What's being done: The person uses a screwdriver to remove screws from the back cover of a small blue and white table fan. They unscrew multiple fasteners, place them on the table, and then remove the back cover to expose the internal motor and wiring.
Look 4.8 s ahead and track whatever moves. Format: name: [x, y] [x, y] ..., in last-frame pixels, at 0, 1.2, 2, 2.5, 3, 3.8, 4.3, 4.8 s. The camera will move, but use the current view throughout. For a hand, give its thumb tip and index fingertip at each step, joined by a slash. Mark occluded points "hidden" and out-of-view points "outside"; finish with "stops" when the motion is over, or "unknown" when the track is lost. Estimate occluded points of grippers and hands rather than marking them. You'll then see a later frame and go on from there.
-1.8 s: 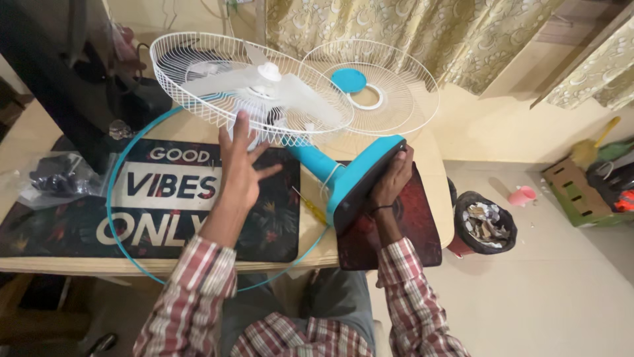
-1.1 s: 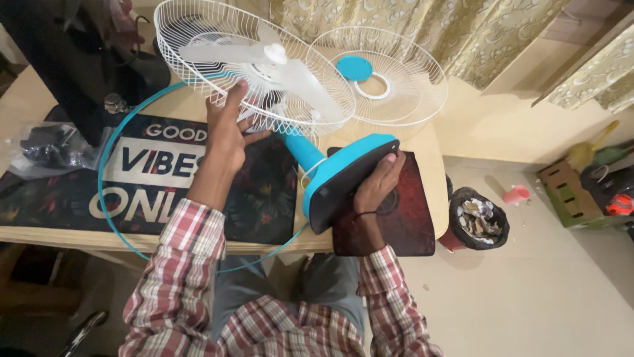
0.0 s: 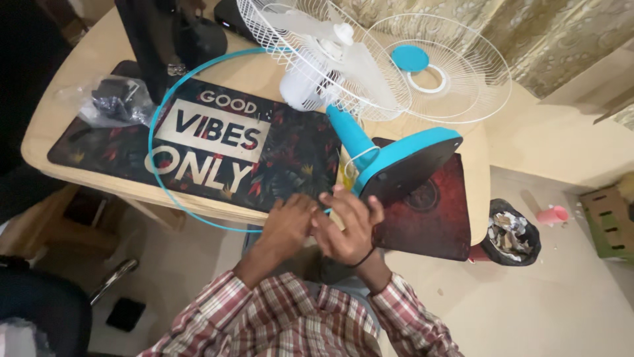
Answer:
blue plastic rim ring: [248, 139] [228, 124] [202, 104] [211, 94] [215, 105] stops
yellow screwdriver: [347, 176] [347, 176] [325, 171] [314, 206] [387, 232] [440, 173] [428, 159] [430, 167]
left hand: [315, 226]/[315, 206] [245, 173]/[240, 172] [264, 113]/[259, 108] [287, 114]/[280, 103] [296, 104]/[279, 88] [317, 72]/[271, 46] [309, 43]/[265, 28] [311, 79]/[278, 55]
right hand: [315, 218]/[317, 212] [311, 215]/[309, 198] [320, 190]/[317, 174] [320, 233]/[311, 208] [370, 220]/[378, 205] [426, 167]/[425, 158] [414, 151]/[411, 149] [417, 161]/[420, 153]

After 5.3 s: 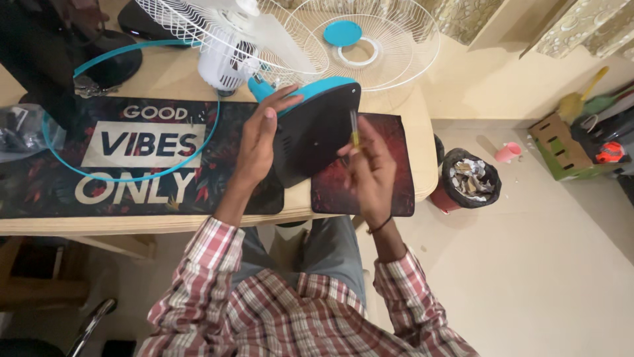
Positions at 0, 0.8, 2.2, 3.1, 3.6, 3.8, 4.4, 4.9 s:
blue and white table fan: [269, 97] [265, 93] [275, 91] [271, 88] stops
yellow screwdriver: [356, 139] [309, 151] [307, 136] [300, 128] [311, 146] [308, 143] [304, 129] [307, 127]
left hand: [271, 109]/[297, 96] [279, 96]/[298, 90] [284, 96]/[302, 92] [281, 93]/[301, 88] [285, 91]/[303, 87] [286, 94]/[305, 86] [286, 94]/[310, 85] [288, 92]/[313, 82]
right hand: [357, 154]/[359, 127] [311, 149]/[293, 139] [311, 139]/[298, 142] [318, 140]/[315, 119] [313, 149]/[296, 132] [313, 136]/[294, 144] [311, 137]/[312, 143] [319, 143]/[316, 124]

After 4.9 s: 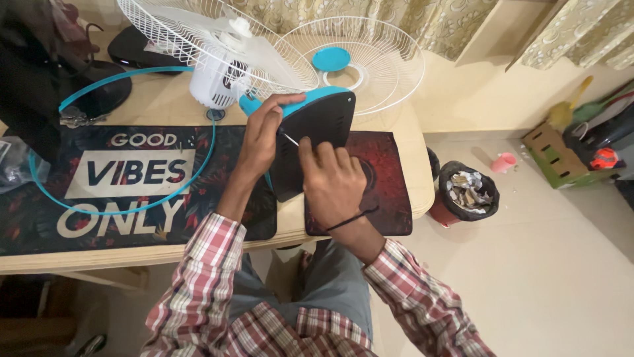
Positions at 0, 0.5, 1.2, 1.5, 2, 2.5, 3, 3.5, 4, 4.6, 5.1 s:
yellow screwdriver: [296, 144] [308, 165] [305, 155] [317, 164] [307, 163] [298, 147] [310, 150] [304, 169] [299, 165] stops
right hand: [310, 159]/[305, 140] [313, 158]/[286, 158] [312, 156]/[299, 127] [309, 167]/[306, 144] [306, 155]/[285, 155] [304, 158]/[301, 142] [309, 153]/[302, 134] [305, 162]/[282, 154] stops

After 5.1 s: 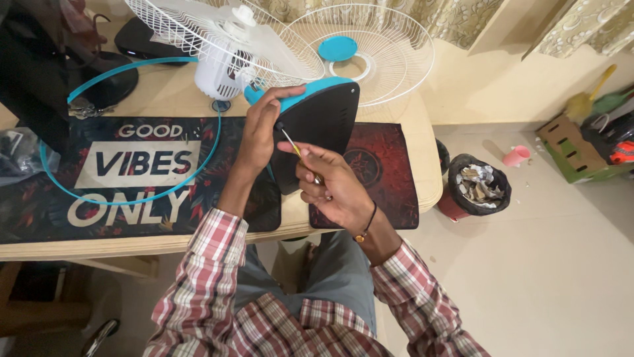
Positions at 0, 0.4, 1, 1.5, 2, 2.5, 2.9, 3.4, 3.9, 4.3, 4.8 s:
yellow screwdriver: [302, 158] [297, 135] [307, 154] [308, 159] [307, 156] [309, 144] [310, 157] [311, 158] [310, 157] [309, 157] [305, 139]
right hand: [306, 153]/[284, 148] [305, 152]/[300, 131] [302, 161]/[293, 137] [315, 154]/[291, 133] [313, 151]/[288, 137] [315, 154]/[299, 123] [308, 160]/[299, 136] [314, 148]/[291, 135] [314, 149]/[290, 135] [313, 149]/[289, 135] [307, 141]/[292, 128]

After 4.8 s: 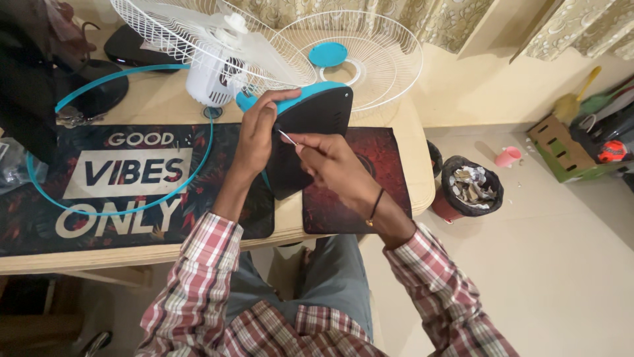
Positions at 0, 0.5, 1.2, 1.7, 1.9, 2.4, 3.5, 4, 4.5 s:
yellow screwdriver: [296, 145] [298, 144] [304, 167] [295, 151] [291, 141] [294, 138] [292, 145] [299, 142] [353, 141]
small black rubber foot: [277, 128] [277, 128] [277, 128] [277, 128] [277, 128] [277, 128] [280, 131] [286, 129] [325, 134]
right hand: [298, 146]/[283, 134] [304, 154]/[287, 126] [297, 156]/[281, 145] [292, 154]/[279, 142] [306, 158]/[291, 129] [299, 155]/[296, 128] [280, 134]/[288, 122] [290, 135]/[294, 125] [326, 142]/[335, 140]

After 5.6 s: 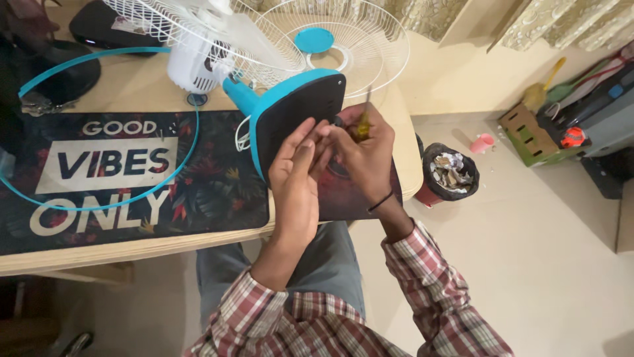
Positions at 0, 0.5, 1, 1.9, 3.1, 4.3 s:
yellow screwdriver: [364, 123] [333, 132] [383, 132] [376, 137] [376, 147] [376, 147]
small black rubber foot: [335, 122] [325, 130] [333, 138] [337, 139] [331, 134] [327, 146]
small metal screw: [331, 125] [324, 130] [333, 137] [337, 139] [328, 134] [311, 147]
left hand: [308, 145]/[313, 124] [319, 139]/[322, 128] [329, 143]/[330, 134] [330, 142]/[336, 132] [324, 142]/[325, 115] [308, 157]/[303, 150]
right hand: [327, 126]/[338, 123] [323, 140]/[330, 126] [378, 138]/[380, 121] [381, 142]/[380, 135] [341, 137]/[337, 136] [335, 149]/[335, 138]

